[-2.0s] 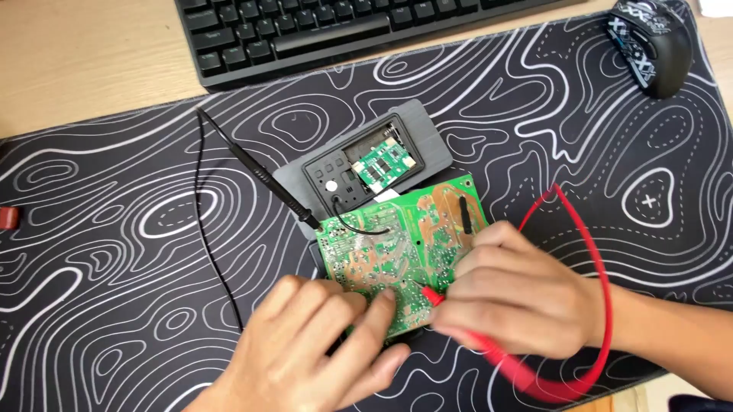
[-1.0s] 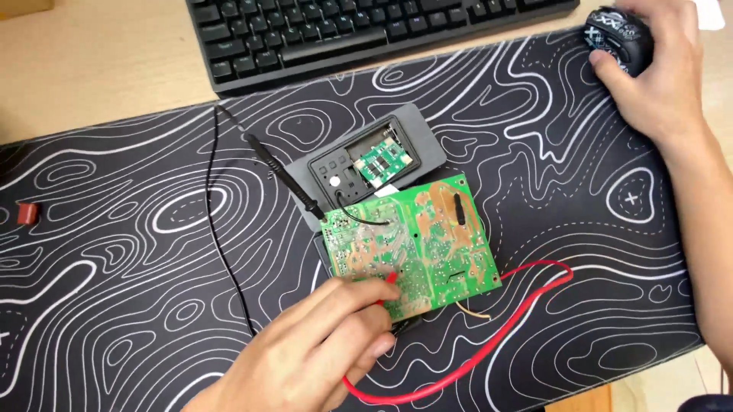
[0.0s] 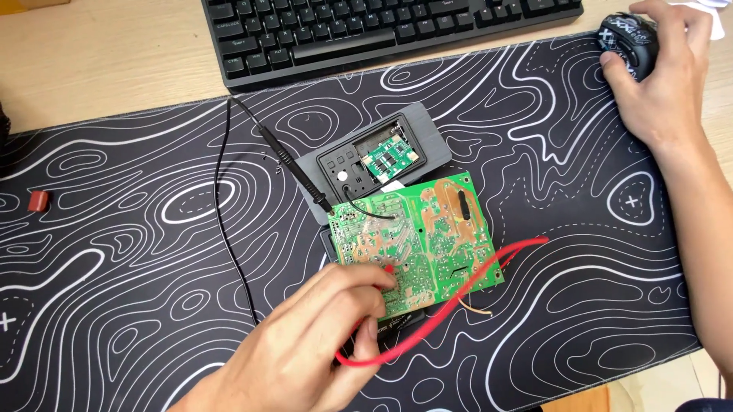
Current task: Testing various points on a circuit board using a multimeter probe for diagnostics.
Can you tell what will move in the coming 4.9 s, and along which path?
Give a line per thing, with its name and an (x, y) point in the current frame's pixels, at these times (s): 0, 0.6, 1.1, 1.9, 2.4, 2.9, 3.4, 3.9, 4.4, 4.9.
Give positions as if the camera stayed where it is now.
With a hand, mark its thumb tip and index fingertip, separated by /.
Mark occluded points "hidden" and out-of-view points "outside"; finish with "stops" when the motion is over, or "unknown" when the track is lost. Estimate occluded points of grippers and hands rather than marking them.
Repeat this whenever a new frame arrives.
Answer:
red multimeter probe: (369, 307) (350, 280) (441, 298) (531, 221) (559, 213) (531, 183) (539, 141) (540, 126) (519, 130) (530, 137)
small black screwdriver: (464, 204) (464, 204) (464, 204) (464, 204) (480, 195) (500, 195) (506, 158) (512, 143) (492, 143) (499, 153)
black patterned computer mouse: (629, 45) (619, 80) stops
left hand: (372, 327)/(378, 320) (365, 286)/(362, 271) (457, 279)/(462, 283) (307, 261)/(313, 269) (315, 254)/(306, 274) (320, 255)/(310, 275) (325, 257)/(315, 273) (327, 262)/(311, 282) (335, 265)/(299, 295) (338, 265)/(300, 296)
right hand: (610, 54)/(634, 9) (524, 316)/(489, 270) (443, 315)/(433, 263) (498, 231)/(513, 209) (554, 220)/(542, 207) (489, 199)/(498, 185) (508, 148)/(511, 142) (514, 132)/(517, 128) (488, 139)/(487, 137) (501, 149)/(499, 141)

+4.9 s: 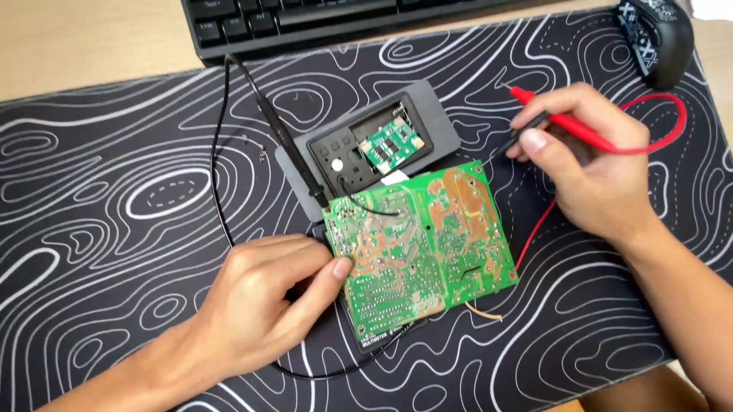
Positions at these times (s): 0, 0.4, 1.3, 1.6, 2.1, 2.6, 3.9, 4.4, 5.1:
red multimeter probe: (559, 118) (539, 116) (557, 113) (552, 111) (595, 201) (553, 217) hidden (547, 189) (543, 195)
small black screwdriver: (518, 136) (501, 145) (520, 130) (519, 130) (508, 139) stops
left hand: (344, 263)/(300, 299) (345, 267)/(307, 296) (346, 264)/(311, 294) (346, 264)/(309, 294) (345, 261)/(305, 291) (345, 261)/(307, 288) (338, 263)/(310, 283) (341, 263)/(309, 284) (344, 266)/(310, 290)
right hand: (526, 131)/(522, 122) (514, 129)/(498, 120) (539, 112)/(517, 124) (525, 126)/(512, 110) (597, 204)/(574, 189) (532, 217)/(517, 196) unknown

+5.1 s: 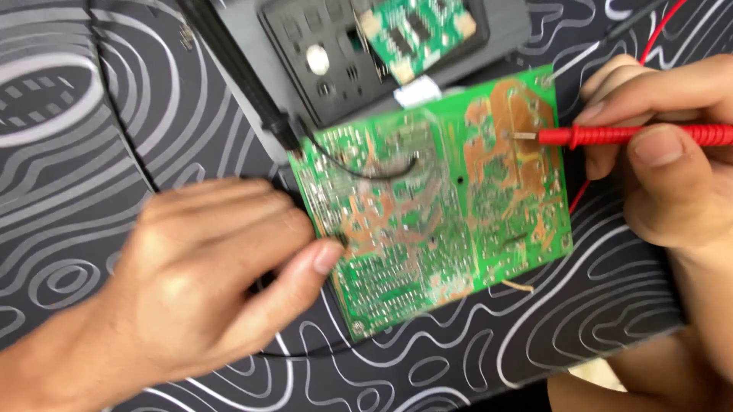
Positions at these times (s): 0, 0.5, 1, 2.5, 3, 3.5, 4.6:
red multimeter probe: (636, 135) (614, 181) (608, 221) hidden hidden (637, 229) (634, 192)
left hand: (334, 245)/(282, 275) (333, 250)/(272, 281) (332, 249)/(295, 270) (326, 242)/(293, 266) (331, 237)/(297, 268) (329, 234)/(293, 264) (326, 234)/(303, 258)
right hand: (648, 135)/(582, 129) (623, 185)/(574, 165) (591, 240)/(546, 184) unknown

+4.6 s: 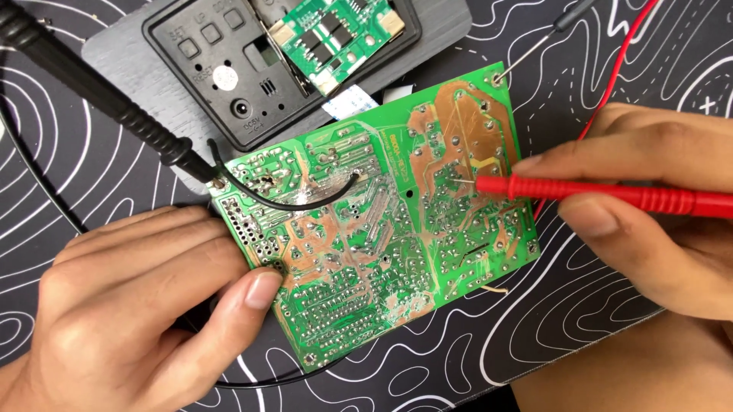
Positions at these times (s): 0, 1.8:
red multimeter probe: (601, 195) (563, 223)
left hand: (262, 273)/(247, 298) (260, 266)/(214, 296)
right hand: (577, 210)/(525, 165) (586, 210)/(530, 213)

